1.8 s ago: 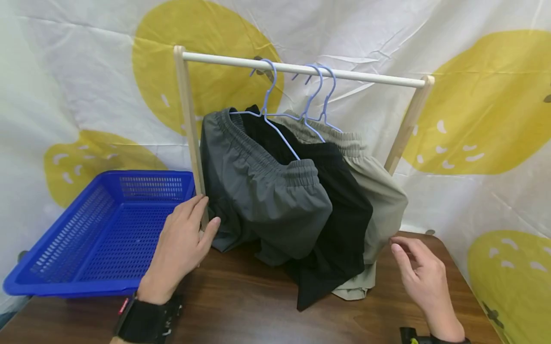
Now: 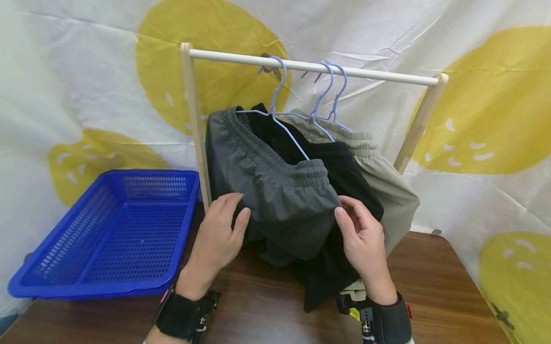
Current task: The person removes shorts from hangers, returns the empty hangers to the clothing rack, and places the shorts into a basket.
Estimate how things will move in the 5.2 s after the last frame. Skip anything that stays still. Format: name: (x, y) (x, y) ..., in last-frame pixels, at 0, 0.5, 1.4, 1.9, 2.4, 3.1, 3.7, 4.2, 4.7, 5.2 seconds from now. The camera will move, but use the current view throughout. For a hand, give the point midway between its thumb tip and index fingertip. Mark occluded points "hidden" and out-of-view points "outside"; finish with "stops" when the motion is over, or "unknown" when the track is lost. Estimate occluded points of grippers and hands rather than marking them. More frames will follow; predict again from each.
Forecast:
dark gray shorts: (273, 198) (273, 198) (275, 196) (282, 189) (286, 194) (292, 215) (292, 232) (295, 245) (292, 250) (289, 260)
light blue wire hanger: (274, 133) (273, 133) (275, 134) (285, 125) (293, 129) (302, 167) (300, 194) (287, 214) (284, 220) (292, 233)
left hand: (245, 199) (249, 201) (249, 201) (250, 201) (248, 200) (247, 199) (238, 193) (233, 193) (236, 205) (243, 208)
right hand: (329, 202) (317, 185) (323, 178) (338, 174) (345, 180) (359, 209) (358, 227) (355, 236) (345, 236) (327, 241)

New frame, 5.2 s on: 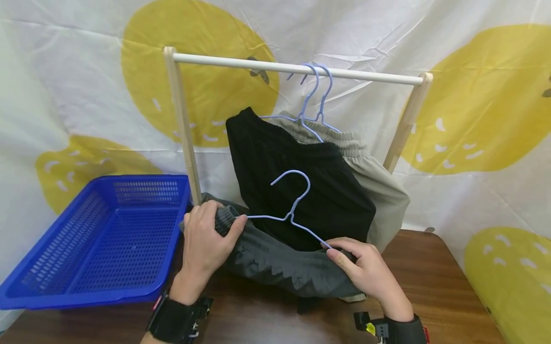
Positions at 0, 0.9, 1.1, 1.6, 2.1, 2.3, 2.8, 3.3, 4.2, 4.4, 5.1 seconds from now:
dark gray shorts: (280, 263) (277, 263) (277, 262) (277, 261) (275, 258) (275, 257) (273, 255) stops
light blue wire hanger: (283, 235) (286, 235) (285, 235) (289, 234) (292, 231) (293, 230) (292, 230) (292, 229) stops
left hand: (234, 212) (230, 210) (229, 212) (224, 213) (215, 211) (213, 208) (208, 205) (205, 205) (194, 215) (193, 216) (198, 212)
right hand: (318, 243) (319, 244) (320, 244) (324, 242) (326, 241) stops

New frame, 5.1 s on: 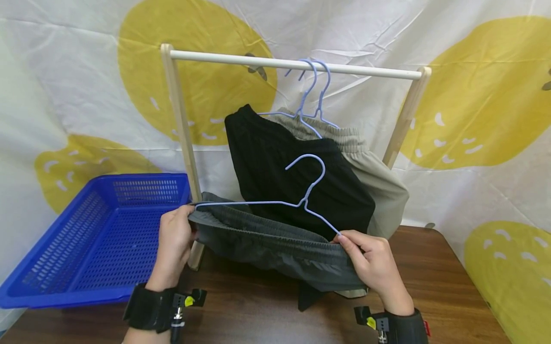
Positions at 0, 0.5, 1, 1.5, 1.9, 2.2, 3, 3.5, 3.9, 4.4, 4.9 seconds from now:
dark gray shorts: (272, 250) (272, 251) (274, 251) (276, 252) (277, 252) (277, 252) (277, 257) (277, 258) (279, 260) stops
light blue wire hanger: (294, 223) (295, 221) (295, 219) (295, 217) (296, 216) (299, 211) (297, 212) (299, 211) (292, 215) (282, 229) (275, 235)
left hand: (197, 210) (198, 205) (200, 203) (204, 205) (206, 208) (206, 211) (217, 206) (214, 198) (235, 197) (249, 204) (250, 210)
right hand: (329, 234) (329, 234) (328, 233) (326, 232) (326, 232) (328, 231) (326, 230) (326, 229) (323, 231) (318, 236) (314, 237)

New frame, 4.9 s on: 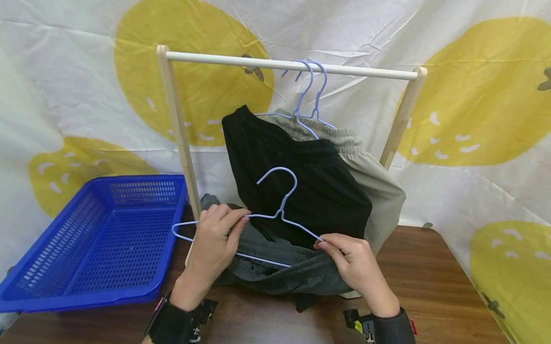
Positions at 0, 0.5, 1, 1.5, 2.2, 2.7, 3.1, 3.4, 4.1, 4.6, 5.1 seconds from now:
light blue wire hanger: (273, 236) (270, 234) (265, 228) (262, 226) (256, 222) (253, 222) (250, 221) (246, 219) (241, 216) (237, 214) (233, 209)
left hand: (248, 211) (244, 211) (238, 208) (236, 207) (228, 204) (225, 203) (222, 202) (218, 201) (211, 199) (207, 199) (202, 196)
right hand: (311, 238) (316, 239) (319, 236) (319, 234) (322, 229) (325, 228) stops

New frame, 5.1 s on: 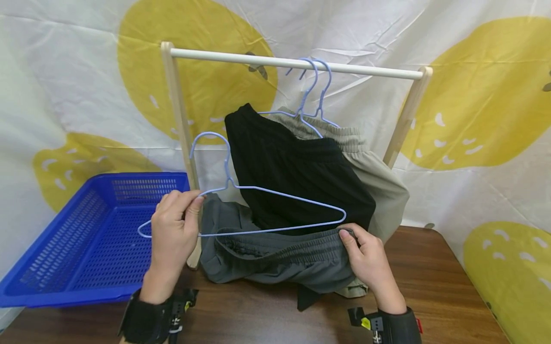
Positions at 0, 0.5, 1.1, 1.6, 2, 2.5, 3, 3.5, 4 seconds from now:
dark gray shorts: (275, 254) (275, 256) (276, 261) (276, 265) (279, 274) stops
light blue wire hanger: (235, 207) (237, 209) (241, 214) (244, 217) (248, 220) (252, 222) (258, 224) (261, 218) (268, 205)
left hand: (204, 194) (208, 195) (212, 196) (216, 198) (220, 199) (225, 200) (233, 201) (234, 197) (232, 193)
right hand: (331, 226) (327, 230) (321, 234) (319, 238) (319, 241) (320, 240) (324, 239) (327, 235) (332, 231)

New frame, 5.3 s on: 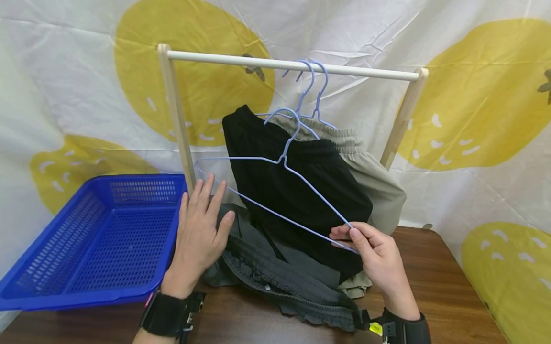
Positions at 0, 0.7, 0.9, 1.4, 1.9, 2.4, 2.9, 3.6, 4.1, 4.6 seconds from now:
light blue wire hanger: (276, 184) (277, 171) (276, 167) (273, 154) (271, 137) (269, 124) (261, 130) (262, 143) stops
right hand: (335, 226) (336, 216) (336, 211) (337, 195) (336, 175) (333, 161) (324, 162) (317, 180) (316, 206) (313, 224)

